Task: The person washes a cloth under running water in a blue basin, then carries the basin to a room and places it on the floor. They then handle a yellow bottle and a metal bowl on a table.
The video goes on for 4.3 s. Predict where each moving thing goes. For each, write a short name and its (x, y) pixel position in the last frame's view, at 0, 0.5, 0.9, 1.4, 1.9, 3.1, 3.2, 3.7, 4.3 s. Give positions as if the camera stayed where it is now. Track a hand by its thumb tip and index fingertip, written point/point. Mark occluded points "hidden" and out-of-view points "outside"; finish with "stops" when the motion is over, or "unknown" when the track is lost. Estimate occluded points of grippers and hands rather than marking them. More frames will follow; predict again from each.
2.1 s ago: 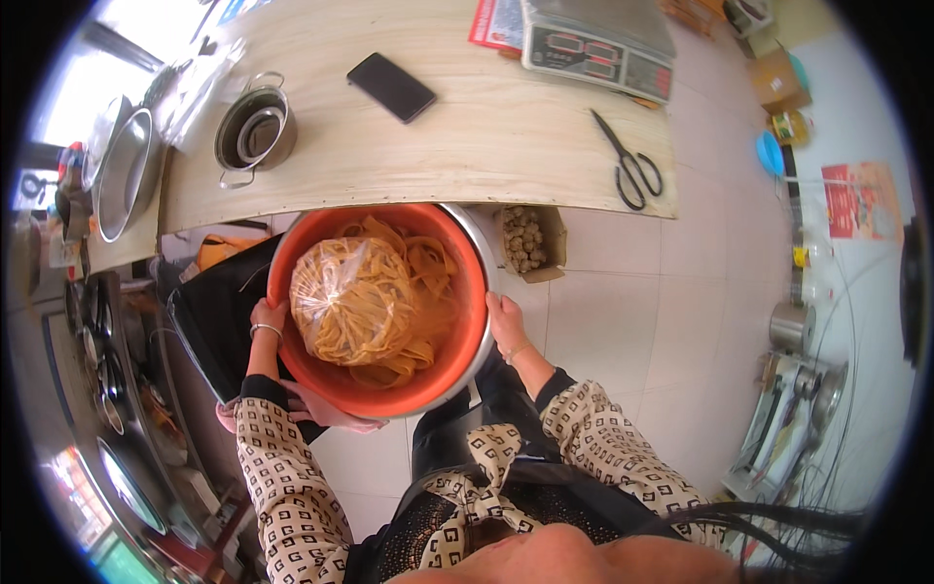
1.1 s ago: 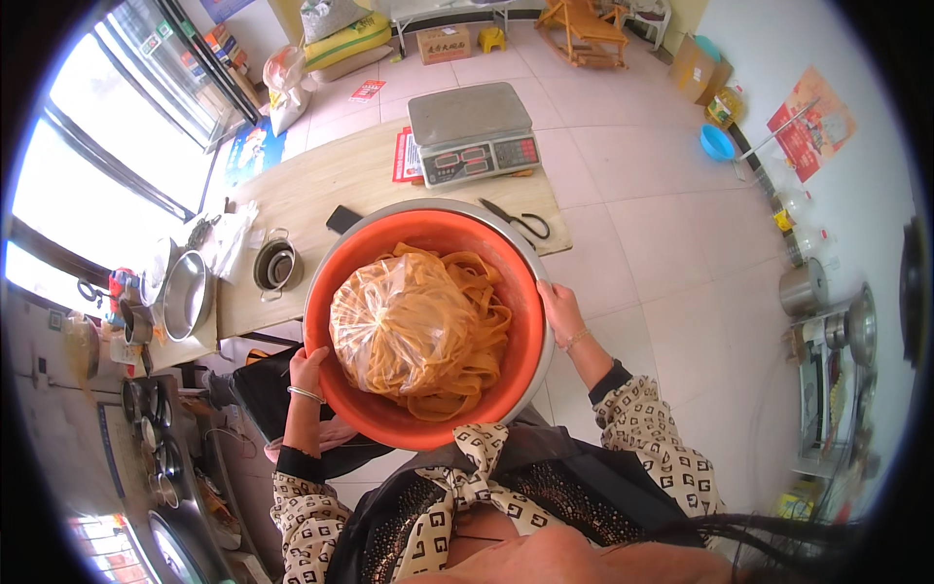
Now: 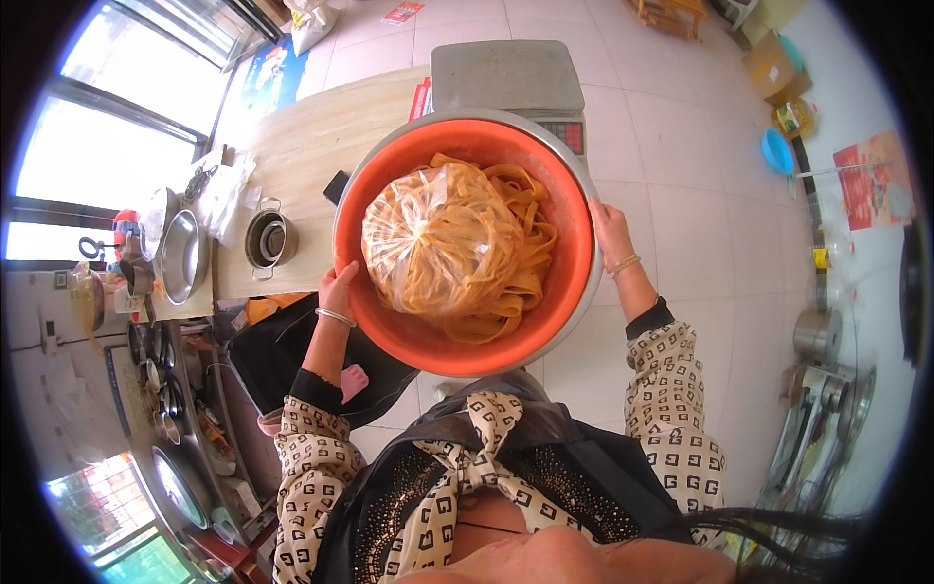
orange and steel nested basins with noodles: (467, 242) (473, 208) stops
left hand: (354, 262)/(355, 258) (378, 271)/(390, 286) (536, 282)/(525, 295) (695, 318)/(682, 318) (719, 408)/(709, 403) (705, 485)/(702, 481) (703, 503)/(700, 500) (682, 560)/(680, 558) outside/(664, 583)
right hand: (592, 199)/(582, 212) (635, 374)/(631, 377) (578, 498)/(578, 498) (576, 463)/(569, 465) (539, 459)/(530, 448) outside outside unknown

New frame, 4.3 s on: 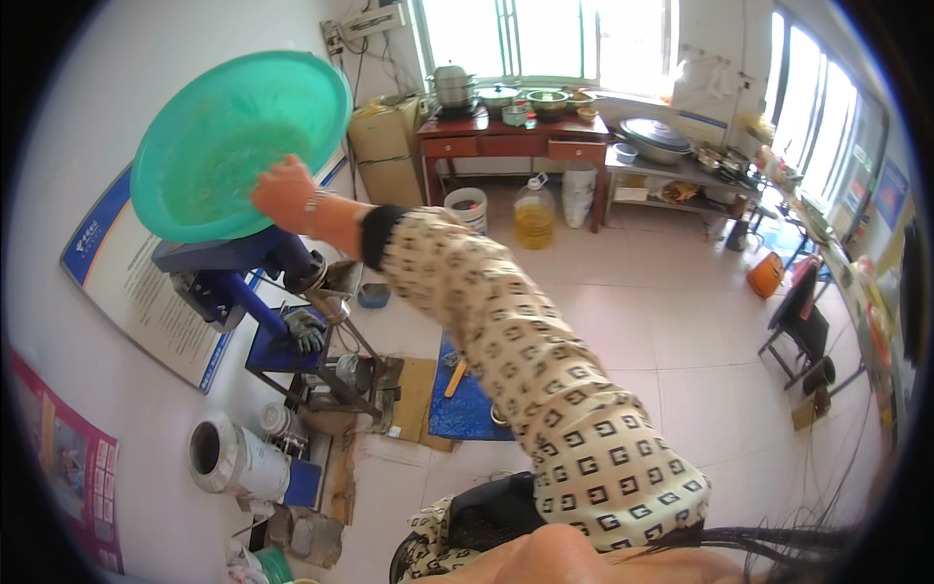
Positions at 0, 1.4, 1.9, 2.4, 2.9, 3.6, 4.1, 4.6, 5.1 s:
green plastic basin: (241, 146) (764, 318) (852, 267) (883, 289) (870, 329) (864, 342) stops
black chair: (800, 321) (800, 321) (800, 321) (800, 321) (800, 321) (800, 321) (776, 304) (760, 297) (735, 278)
left hand: (394, 549)/(398, 550) (643, 358)/(641, 362) (699, 331)/(696, 336) (726, 300)/(724, 305) (740, 268)/(742, 273) (759, 254)/(751, 250) (767, 265)/(763, 267) (752, 256)/(747, 258) (730, 236)/(723, 236)
right hand: (283, 204)/(276, 202) (772, 349)/(776, 353) (860, 304)/(862, 307) (896, 325)/(896, 326) (873, 362)/(870, 368) (844, 366)/(831, 364) (809, 345)/(801, 348) (807, 328)/(803, 332) (807, 320)/(805, 324)

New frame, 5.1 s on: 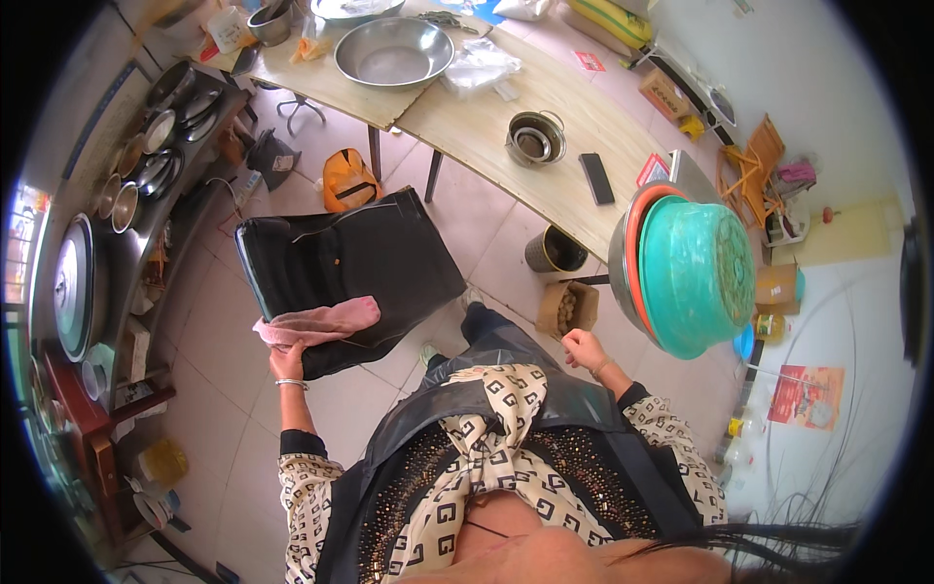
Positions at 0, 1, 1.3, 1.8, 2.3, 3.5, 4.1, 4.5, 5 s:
black chair: (350, 280) (356, 258) stops
wide empty steel basin: (394, 53) (394, 53) (394, 53) (400, 50) (370, 42) (340, 45) stops
small two-handled steel pot: (534, 140) (534, 140) (534, 140) (537, 139) (537, 129) (509, 117) stops
small wooden-handled pick tool: hidden hidden hidden hidden hidden hidden (638, 182) (618, 143) (592, 172)
left hand: (299, 340)/(288, 338) (384, 202)/(383, 209) (440, 134)/(435, 147) (401, 87)/(427, 95) (354, 69)/(382, 68) (435, 143)/(445, 128) (447, 143)/(452, 132) (475, 69)/(482, 70) (577, 140)/(586, 132)
right hand: (564, 340)/(564, 345) (558, 288)/(552, 290) (560, 278)/(552, 280) (548, 191)/(549, 191) (559, 174)/(558, 178) (642, 184)/(647, 192) (632, 184)/(637, 185) (619, 148)/(617, 138) (598, 176)/(595, 165)

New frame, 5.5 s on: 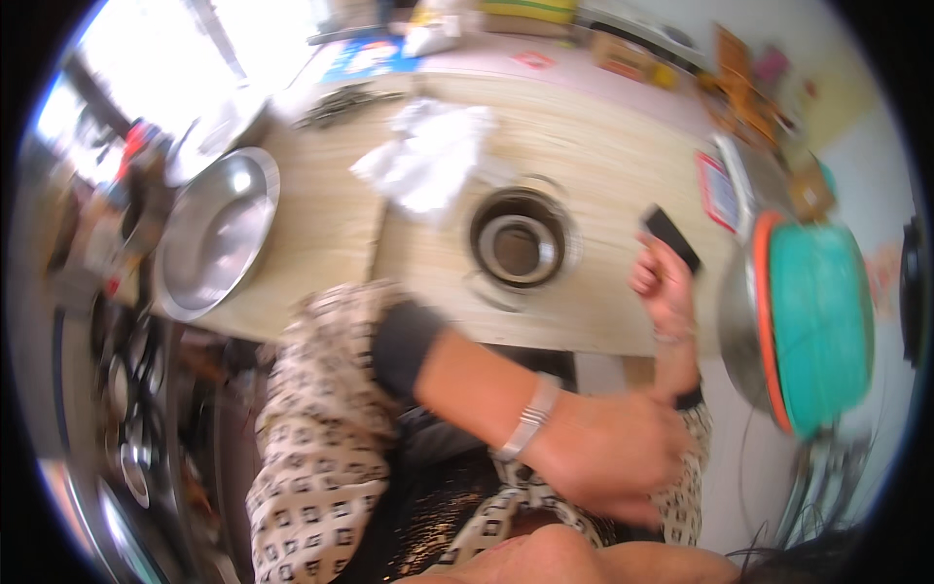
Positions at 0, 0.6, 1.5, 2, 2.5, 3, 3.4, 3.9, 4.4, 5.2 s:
black smartphone: (671, 239) (671, 239) (670, 248) (681, 256) stops
small wooden-handled pick tool: (647, 245) (630, 267) (667, 252) (660, 271) (643, 283) (651, 285) (650, 240) (628, 250) (617, 264) (624, 276)
black rubber ring: hidden hidden hidden hidden hidden hidden hidden hidden (518, 238) (455, 197)
left hand: (634, 501)/(642, 467) (507, 243)/(506, 238) (484, 249)/(484, 243) (491, 229)/(490, 226) (498, 218)/(491, 214) (530, 250)/(531, 243) (521, 238)/(520, 231) (482, 197)/(470, 202) (507, 221)/(496, 220) (449, 181)/(430, 198)
right hand: (653, 247)/(636, 239) (618, 279)/(617, 284) (664, 263)/(685, 252) (658, 273)/(669, 268) (641, 286)/(651, 277) (642, 282)/(645, 274) (641, 246)/(641, 244) (620, 252)/(623, 248) (608, 271)/(609, 267) (619, 281)/(617, 276)

